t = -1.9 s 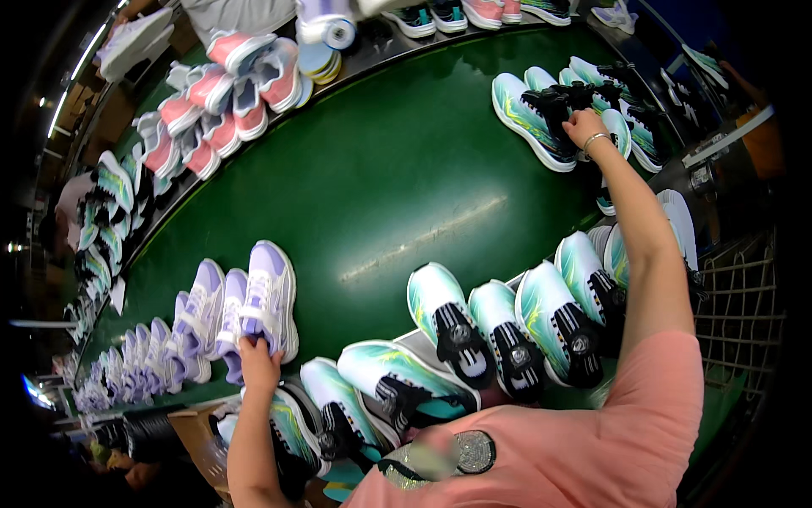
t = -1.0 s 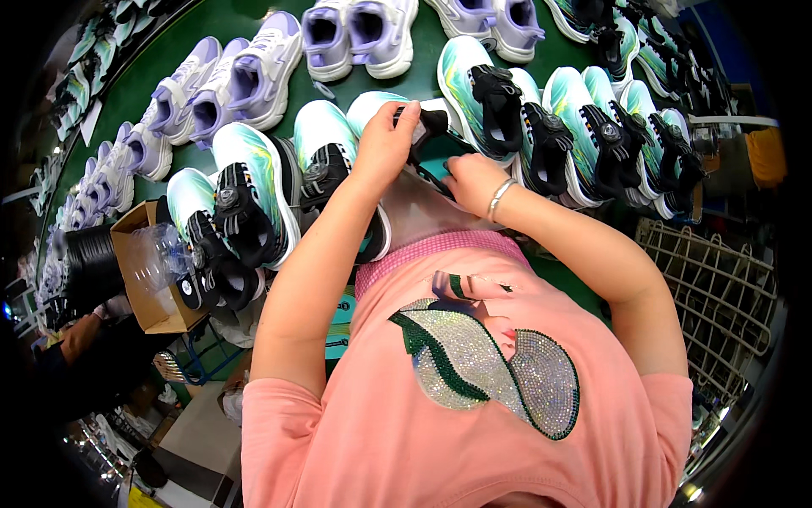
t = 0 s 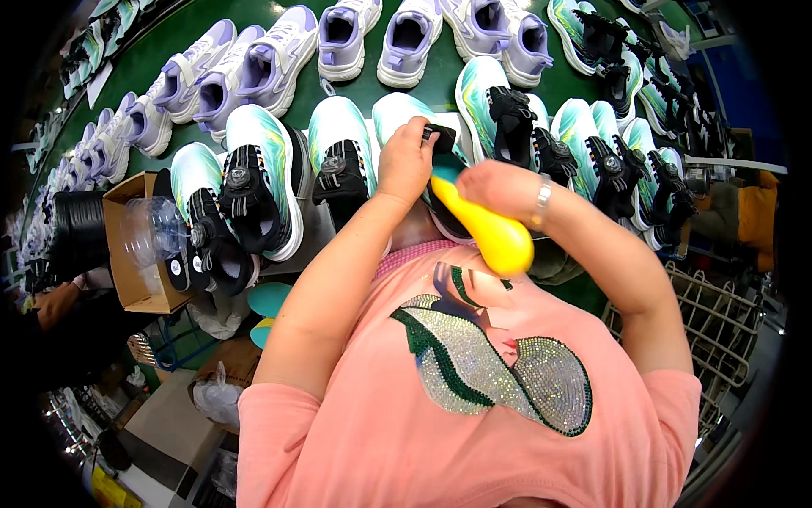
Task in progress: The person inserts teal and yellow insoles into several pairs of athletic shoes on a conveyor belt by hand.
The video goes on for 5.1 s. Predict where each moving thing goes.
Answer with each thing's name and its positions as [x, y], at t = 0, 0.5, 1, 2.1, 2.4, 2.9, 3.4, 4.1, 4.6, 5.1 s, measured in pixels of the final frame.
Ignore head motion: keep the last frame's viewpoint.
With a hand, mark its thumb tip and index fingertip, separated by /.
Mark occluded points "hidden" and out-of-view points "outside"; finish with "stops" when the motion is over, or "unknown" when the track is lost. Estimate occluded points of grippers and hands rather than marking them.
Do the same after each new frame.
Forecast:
mint and black sneaker: [425, 159] [458, 168] [458, 168] [446, 165] [426, 156] [435, 154] [435, 154] [435, 154] [447, 163] [444, 177]
teal and yellow insole: [482, 222] [497, 144] [548, 149] [521, 226] [539, 228] [501, 184] [499, 210] [477, 211] [521, 251] [501, 208]
left hand: [434, 135]/[426, 124] [503, 142]/[502, 136] [459, 149]/[434, 119] [437, 121]/[432, 133] [518, 204]/[503, 186] [118, 268]/[92, 278] [494, 196]/[502, 184] [502, 192]/[487, 155] [461, 152]/[449, 136] [464, 160]/[454, 149]
right hand: [470, 202]/[473, 204] [574, 235]/[565, 213] [552, 198]/[576, 170] [463, 173]/[462, 166] [526, 176]/[525, 174] [513, 221]/[522, 200] [533, 229]/[551, 195] [505, 244]/[508, 234] [506, 235]/[521, 243] [531, 252]/[546, 228]

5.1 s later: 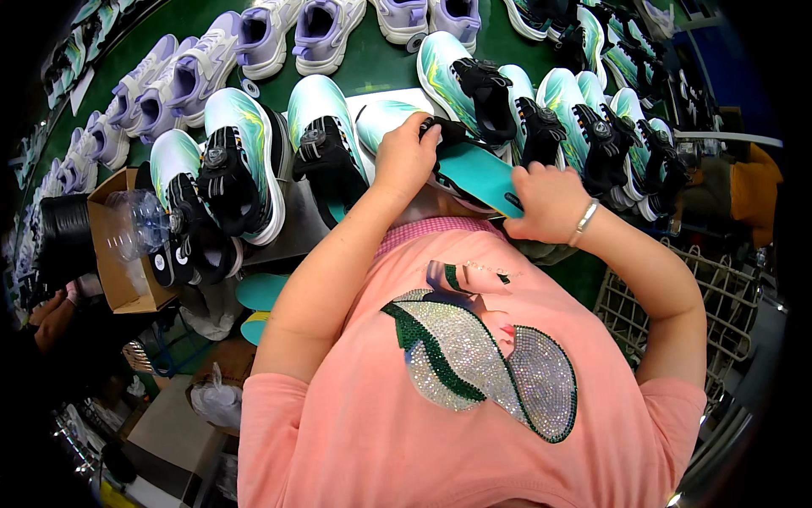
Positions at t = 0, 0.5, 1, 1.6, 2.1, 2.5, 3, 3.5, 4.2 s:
mint and black sneaker: [419, 146] [424, 149] [431, 150] stops
teal and yellow insole: [480, 178] [461, 165] [475, 183] [471, 173] [468, 178] stops
left hand: [438, 128]/[428, 119] [445, 132]/[439, 122] [451, 137]/[444, 127] [452, 139]/[445, 127] stops
right hand: [511, 216]/[525, 192] [475, 183]/[482, 172] [497, 222]/[507, 190] [501, 204]/[501, 200] [496, 200]/[494, 196] [499, 213]/[492, 200] [503, 215]/[500, 206] [510, 225]/[498, 202] [488, 212]/[472, 206]

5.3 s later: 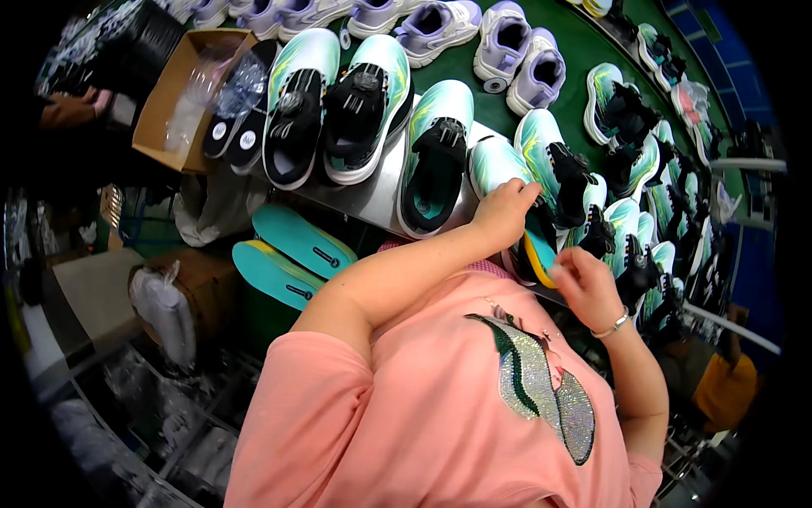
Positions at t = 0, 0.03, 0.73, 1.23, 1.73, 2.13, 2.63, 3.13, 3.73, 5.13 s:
mint and black sneaker: [435, 159] [435, 159] [435, 159] [435, 159] [448, 174] [441, 202] [453, 187] [452, 177] [458, 177] [450, 171]
teal and yellow insole: [539, 254] [540, 252] [689, 163] hidden hidden hidden hidden hidden hidden hidden
teal and yellow insole: [431, 201] [431, 201] [431, 201] [431, 201] [431, 201] [442, 215] [456, 233] [457, 233] [458, 234] hidden
teal and yellow insole: [279, 276] [279, 276] [279, 276] [285, 267] [280, 272] [280, 272] [280, 272] [280, 272] [280, 272] [277, 257]
left hand: [521, 207]/[537, 190] [522, 209]/[537, 190] [580, 240]/[554, 168] [297, 277]/[284, 264] [408, 240]/[371, 210] [440, 261]/[423, 212] [455, 247]/[431, 207] [450, 243]/[435, 204] [463, 235]/[436, 200] [293, 268]/[271, 259]
right hand: [549, 279]/[556, 267] [547, 278]/[558, 260] [719, 273]/[723, 256] [450, 241]/[441, 211] [480, 254]/[470, 241] [513, 264]/[501, 251] [476, 244]/[464, 236] [441, 233]/[441, 226] [442, 253]/[471, 244] [539, 288]/[544, 270]

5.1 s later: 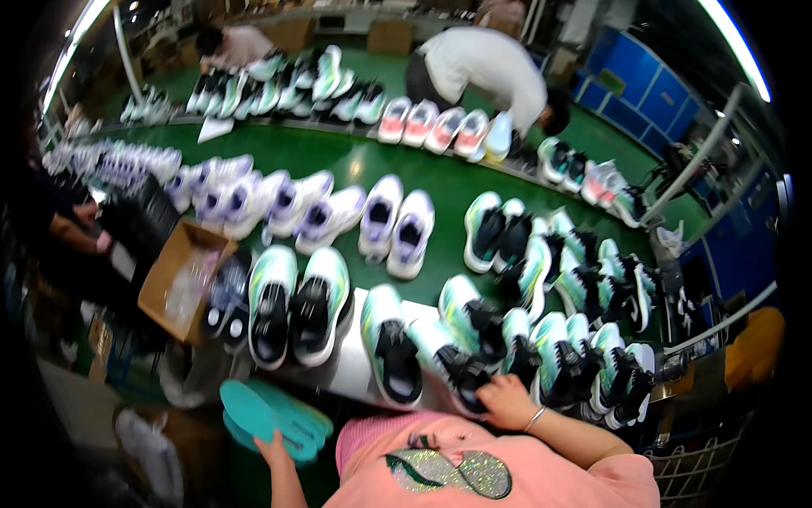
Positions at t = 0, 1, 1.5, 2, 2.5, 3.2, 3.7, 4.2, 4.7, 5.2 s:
mint and black sneaker: [450, 366] [465, 338] [548, 273] [639, 215] [686, 294] [430, 301] [432, 332] stops
mint and black sneaker: [391, 345] [405, 358] [510, 292] [628, 259] [666, 327] [396, 278] [399, 316] stops
teal and yellow insole: [264, 419] [266, 438] [263, 422] [263, 422] hidden hidden hidden hidden hidden hidden
mint and black sneaker: [472, 317] [472, 317] [472, 317] [472, 317] [464, 349] [479, 361] stops
mint and black sneaker: [483, 231] [483, 231] [483, 231] [483, 231] [483, 231] [483, 231] [483, 231] [467, 218] [431, 217] [420, 231]
mint and black sneaker: [513, 235] [513, 235] [513, 235] [513, 235] [513, 235] [513, 235] [513, 235] [500, 225] [475, 217] [463, 222]
mint and black sneaker: [533, 273] [533, 273] [533, 273] [533, 273] [533, 273] [533, 273] [533, 273] [500, 275] [489, 251] [488, 264]
left hand: [278, 429]/[259, 422] [273, 446]/[269, 444] [341, 387]/[324, 366] [436, 348]/[420, 325] [448, 386]/[449, 352] [394, 305]/[379, 280] [379, 317]/[358, 283] [476, 261]/[478, 237] [452, 238]/[449, 225] [459, 196]/[452, 202]
right hand: [484, 413]/[484, 398] [431, 401]/[438, 373] [569, 335]/[552, 292] [651, 232]/[645, 228] [711, 318]/[705, 305] [392, 353]/[406, 334] [491, 304]/[496, 297] [495, 299]/[511, 282] [469, 286]/[494, 255] [498, 280]/[497, 276]

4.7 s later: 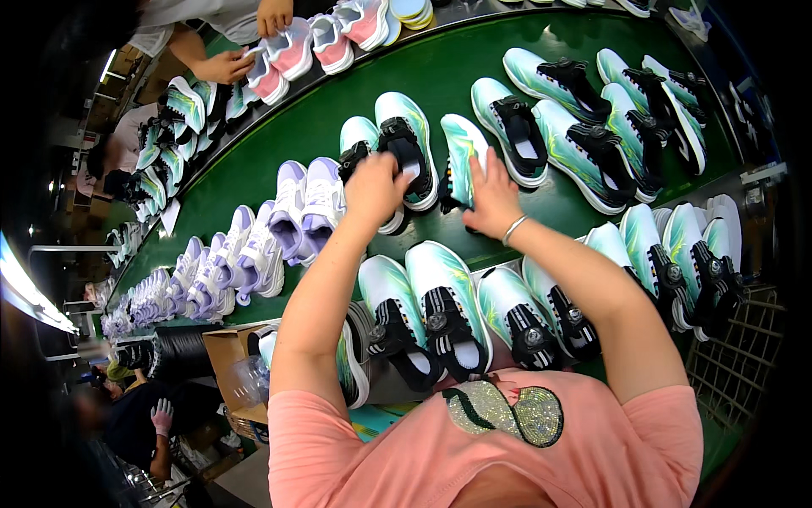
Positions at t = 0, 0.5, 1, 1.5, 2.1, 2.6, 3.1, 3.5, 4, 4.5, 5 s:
mint and black sneaker: [368, 171] [372, 189] [363, 184] [366, 181] [354, 185] [350, 183] [346, 182] [373, 122] [292, 102] [298, 66] hidden
mint and black sneaker: [407, 150] [405, 153] [392, 159] [392, 159] [392, 159] [390, 160] [390, 157] [419, 96] [327, 74] [333, 53] [334, 51]
mint and black sneaker: [464, 163] [479, 169] [466, 167] [466, 167] [446, 180] [495, 169] [532, 126] [523, 129] [520, 128] [522, 139] [511, 129]
mint and black sneaker: [509, 131] [509, 131] [495, 124] [480, 94] [482, 139] [511, 118] [555, 91] [546, 93] [541, 91] [541, 99] [529, 84]
left hand: [407, 180]/[394, 164] [384, 115]/[384, 124] [370, 147]/[358, 124] [337, 141]/[342, 147] [365, 186]/[352, 178] [380, 188]/[352, 176] [375, 191]/[352, 162] [394, 134]/[377, 100] [309, 95]/[297, 85] [318, 55]/[305, 53] [382, 285]/[378, 262]
right hand: [468, 216]/[477, 158] [503, 181]/[500, 172] [497, 183]/[506, 176] [498, 161]/[501, 146] [463, 184]/[469, 180] [529, 170]/[533, 161] [562, 130]/[568, 123] [551, 131]/[559, 127] [552, 137]/[559, 132] [562, 151]/[568, 136] [540, 124]/[552, 121]

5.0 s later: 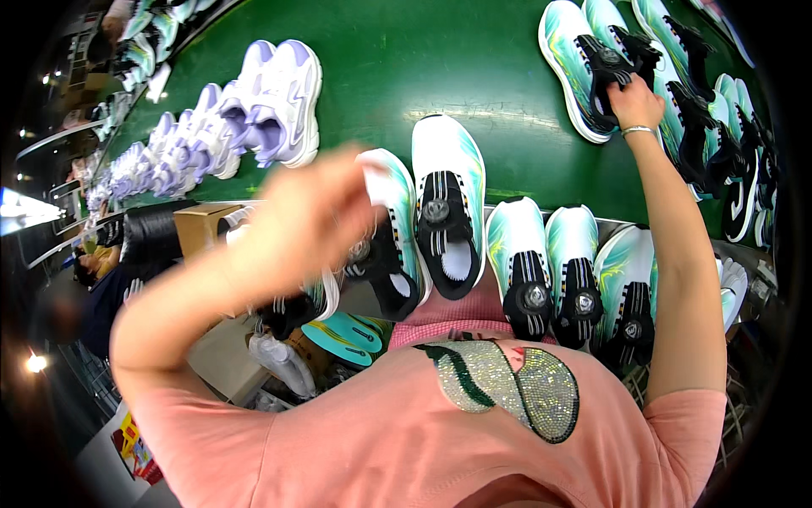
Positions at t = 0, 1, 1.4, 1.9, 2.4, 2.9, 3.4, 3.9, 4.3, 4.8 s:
mint and black sneaker: [448, 206] outside outside outside hidden hidden hidden hidden hidden hidden
mint and black sneaker: [387, 235] outside outside outside outside stops
mint and black sneaker: [581, 70] [571, 65] [568, 60] [566, 57] [592, 82] stops
mint and black sneaker: [619, 38] [611, 36] [606, 30] [606, 30] [632, 59] [632, 74] stops
mint and black sneaker: [672, 38] [672, 38] [672, 38] [672, 38] [672, 38] [672, 38] [672, 38] [657, 37] [650, 48] [673, 73]
left hand: [379, 211]/[380, 179] outside outside outside [520, 221]/[538, 165] [470, 269]/[450, 229] [452, 263]/[411, 224] [452, 268]/[409, 228] [445, 269]/[403, 228] unknown
right hand: [612, 82]/[625, 86] [598, 96]/[609, 95] [602, 108]/[611, 97] [584, 89]/[591, 91] [611, 96]/[612, 89] [665, 161]/[673, 136] [659, 67]/[655, 63] [671, 52]/[664, 48] [657, 97]/[650, 88] [699, 114]/[692, 95]

